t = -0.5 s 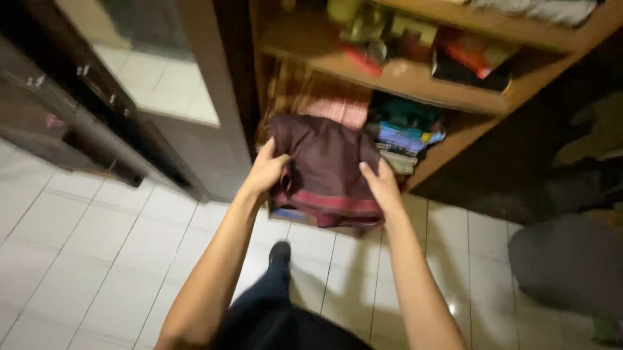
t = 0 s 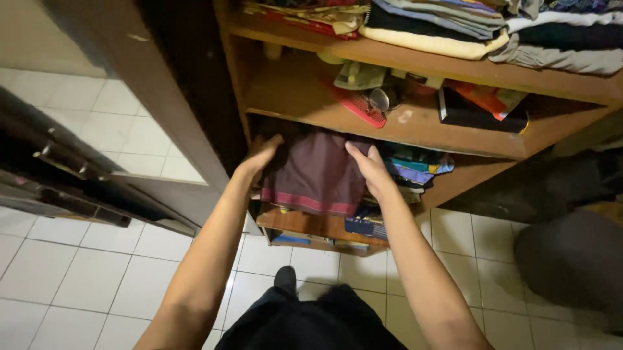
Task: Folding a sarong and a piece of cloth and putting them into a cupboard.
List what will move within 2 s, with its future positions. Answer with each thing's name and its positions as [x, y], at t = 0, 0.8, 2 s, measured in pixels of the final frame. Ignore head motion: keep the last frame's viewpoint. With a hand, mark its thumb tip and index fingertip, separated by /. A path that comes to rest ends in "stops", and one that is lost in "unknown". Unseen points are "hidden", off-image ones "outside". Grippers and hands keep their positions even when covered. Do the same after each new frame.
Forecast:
folded maroon sarong with red stripe: [313, 172] [324, 164] [317, 163]
left hand: [279, 135]/[262, 131] [293, 116]/[279, 107] [304, 119]/[300, 109]
right hand: [349, 145]/[352, 134] [353, 129]/[363, 115] [334, 130]/[347, 117]

